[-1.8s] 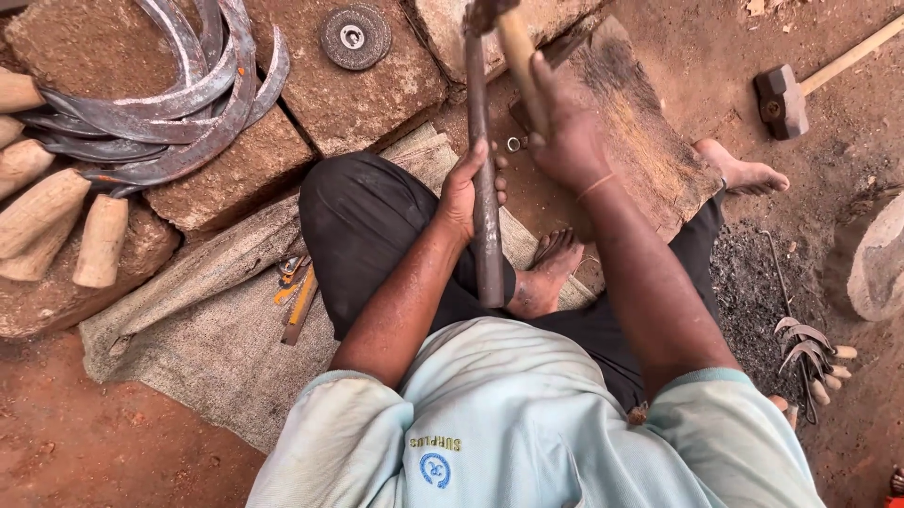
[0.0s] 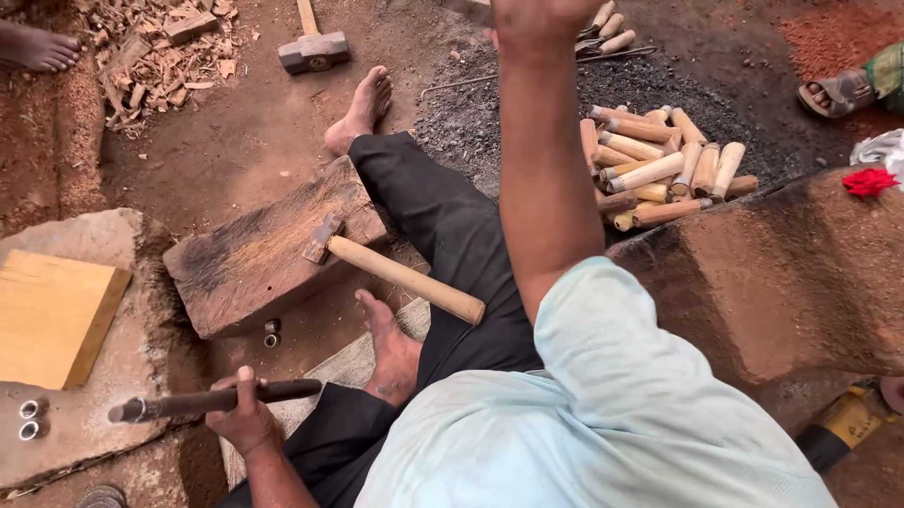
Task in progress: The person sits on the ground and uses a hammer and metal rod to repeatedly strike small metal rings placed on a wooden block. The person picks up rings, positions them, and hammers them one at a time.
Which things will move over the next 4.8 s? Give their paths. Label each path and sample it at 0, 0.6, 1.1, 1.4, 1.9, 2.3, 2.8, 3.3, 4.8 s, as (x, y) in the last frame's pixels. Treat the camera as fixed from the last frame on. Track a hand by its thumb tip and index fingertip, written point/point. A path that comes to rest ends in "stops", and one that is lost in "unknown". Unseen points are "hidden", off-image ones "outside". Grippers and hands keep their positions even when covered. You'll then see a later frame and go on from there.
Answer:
tapered metal rod: (215, 401) (236, 348) (283, 344) (257, 358) (212, 395) (198, 411) (234, 357) (229, 389) (196, 391)
small metal ring: (133, 411) (243, 320) (322, 276) (290, 266) (264, 316) (246, 350) stops
small metal ring: (31, 430) (31, 430) (31, 430) (31, 430) (31, 430) (31, 430) hidden hidden (165, 376)
left hand: (245, 370)/(243, 383) (271, 339)/(257, 345) (301, 342)/(284, 348) (280, 351)/(269, 365) (228, 369)/(235, 380) (227, 378)/(227, 387) (281, 372)/(242, 352) (61, 387)/(46, 396) (165, 395)/(126, 372)

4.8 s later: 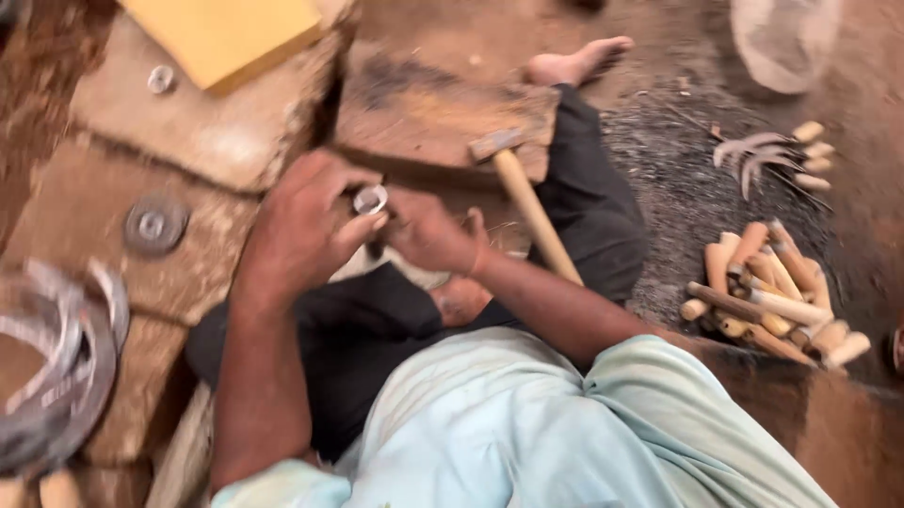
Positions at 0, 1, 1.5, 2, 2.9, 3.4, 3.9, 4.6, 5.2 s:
small wooden-handled hammer: (530, 205) (530, 205) (530, 205) (495, 199) (383, 137) (254, 175) (258, 170) (283, 164) (318, 158)
tapered metal rod: (374, 229) (347, 229) (312, 183) (317, 239) (323, 245) (311, 240) (308, 245) stops
small metal ring: (370, 200) (305, 206) (234, 140) hidden hidden (199, 164) (190, 173) (181, 170) (173, 168)
left hand: (377, 221)/(369, 180) (389, 232)/(382, 225) (360, 185)/(352, 177) (303, 217)/(316, 203) (292, 236)/(324, 224) (285, 240)/(320, 229) (284, 245)/(313, 229) (269, 245)/(299, 223) (276, 241)/(305, 216)
right hand: (378, 223)/(365, 204) (903, 133)/outside outside (486, 202)/(500, 156) (389, 191)/(400, 119) (296, 191)/(236, 127) (304, 177)/(239, 122) (297, 170)/(248, 108) (345, 197)/(322, 125)

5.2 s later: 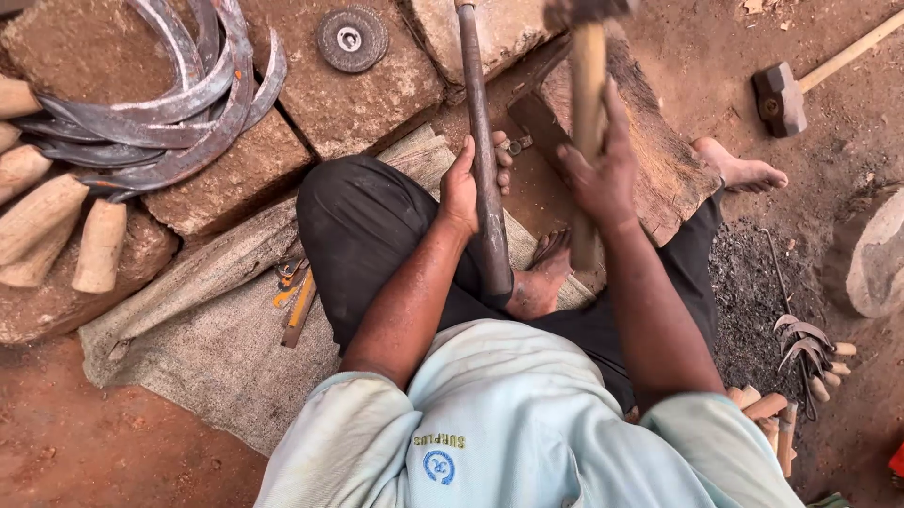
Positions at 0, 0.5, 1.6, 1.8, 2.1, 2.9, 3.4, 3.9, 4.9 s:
small wooden-handled hammer: (588, 106) (648, 217) (644, 208) (642, 205) (642, 207) (669, 176) (672, 189) (667, 174) (675, 278)
tapered metal rod: (483, 155) (605, 125) (561, 171) (546, 173) (557, 165) (574, 149) (578, 144) (578, 142) (624, 211)
small metal ring: (465, 4) hidden (596, 135) (581, 137) (593, 131) (614, 114) (615, 111) (617, 105) (671, 198)
left hand: (467, 137)/(504, 135) (633, 146)/(619, 121) (546, 205)/(526, 193) (527, 214)/(515, 208) (551, 191)/(525, 181) (561, 183)/(547, 168) (566, 169)/(547, 158) (566, 181)/(550, 168) (631, 231)/(614, 214)
right hand: (562, 151)/(613, 81) (633, 259)/(676, 214) (628, 256)/(665, 210) (623, 253)/(663, 207) (622, 256)/(664, 210) (654, 193)/(657, 184) (651, 199)/(651, 194) (652, 191)/(654, 186) (716, 231)/(752, 189)

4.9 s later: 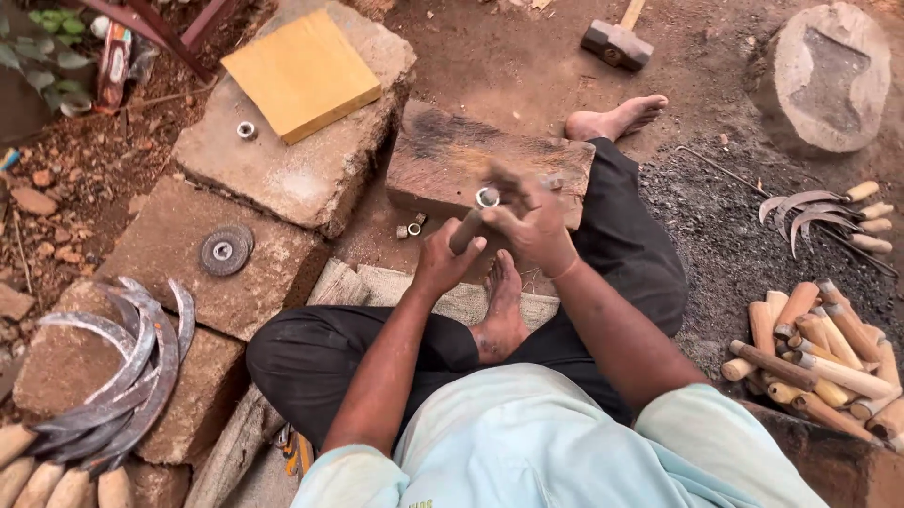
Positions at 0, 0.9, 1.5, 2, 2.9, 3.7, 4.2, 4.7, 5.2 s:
small wooden-handled hammer: (554, 190) (554, 190) (554, 190) (554, 190) (554, 190) (554, 190) (562, 247) (547, 249) (552, 219)
tapered metal rod: (468, 230) (467, 235) (509, 232) (481, 248) (455, 265) (464, 244) (434, 221) (412, 243) (403, 232)
small metal ring: (487, 198) (539, 183) (447, 218) (395, 238) (395, 238) (395, 238) (395, 238) hidden hidden
small metal ring: (246, 130) (246, 130) hidden hidden (406, 187) (457, 241) (433, 186) hidden hidden
left hand: (482, 240)/(465, 236) (475, 255)/(462, 248) (499, 270)/(482, 241) (286, 148)/(277, 140) (377, 183)/(418, 159) (477, 256)/(460, 227) (456, 249)/(441, 251) (405, 238)/(429, 230) (404, 221)/(416, 211)
right hand: (486, 214)/(492, 166) (550, 176)/(506, 148) (499, 229)/(495, 201) (501, 233)/(502, 224) (446, 262)/(449, 251) (452, 277)/(457, 257) (559, 259)/(583, 225) (549, 267)/(554, 248) (548, 263)/(571, 225)

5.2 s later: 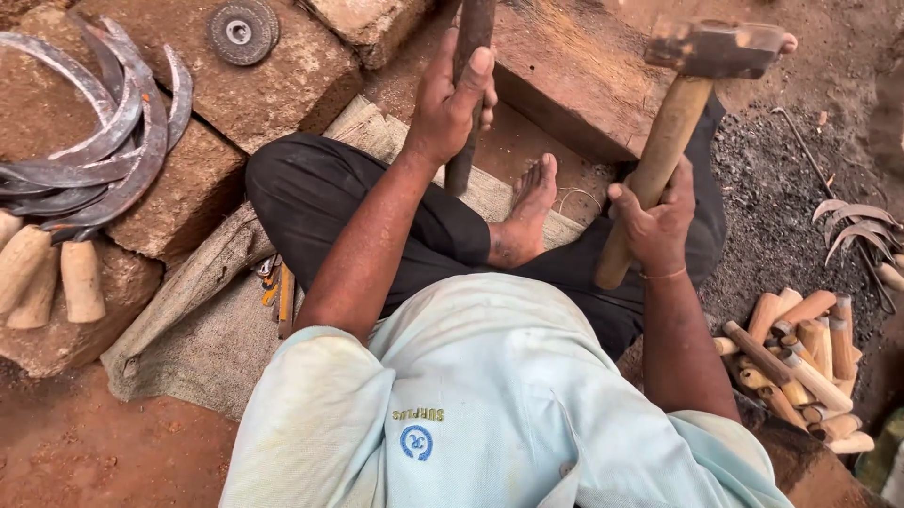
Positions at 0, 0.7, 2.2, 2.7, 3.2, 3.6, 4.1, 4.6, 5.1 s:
small wooden-handled hammer: (671, 134) (620, 183) (771, 280) (771, 280) (771, 280) (642, 180) (853, 166) (836, 136) (813, 131)
tapered metal rod: (469, 78) (447, 51) hidden hidden (394, 88) (539, 83) (518, 74) (525, 68) (541, 93)
small metal ring: hidden hidden hidden hidden outside (574, 26) (549, 26) (558, 18) (579, 54)
left hand: (480, 62)/(492, 56) (437, 76)/(447, 86) unknown
right hand: (610, 185)/(656, 150) (581, 169)/(588, 158) outside outside outside (605, 191)/(626, 179) (723, 211)/(864, 164) (717, 224)/outside (714, 224)/outside

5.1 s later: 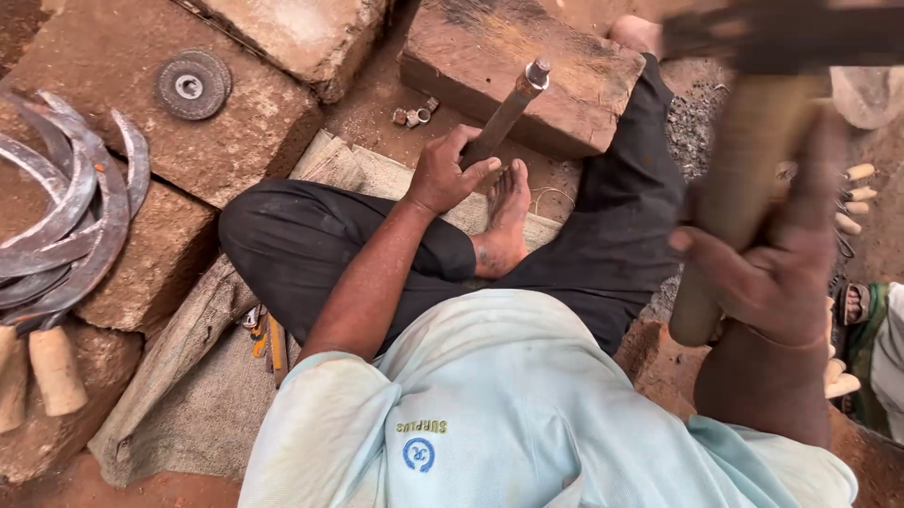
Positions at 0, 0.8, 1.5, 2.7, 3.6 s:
small wooden-handled hammer: (746, 155) (611, 188) (657, 202) (614, 172) (703, 158)
tapered metal rod: (503, 119) (497, 112) (458, 140) (427, 66) (422, 82)
small metal ring: (533, 80) (521, 70) (471, 109) outside outside
left hand: (498, 161)/(484, 133) (511, 152)/(488, 148) (512, 162)/(489, 135) (459, 108)/(434, 84) (386, 191)/(358, 161)
right hand: (678, 226)/(821, 122) (603, 240)/(642, 141) (619, 226)/(665, 127) (590, 175)/(615, 147) (691, 192)/(705, 174)

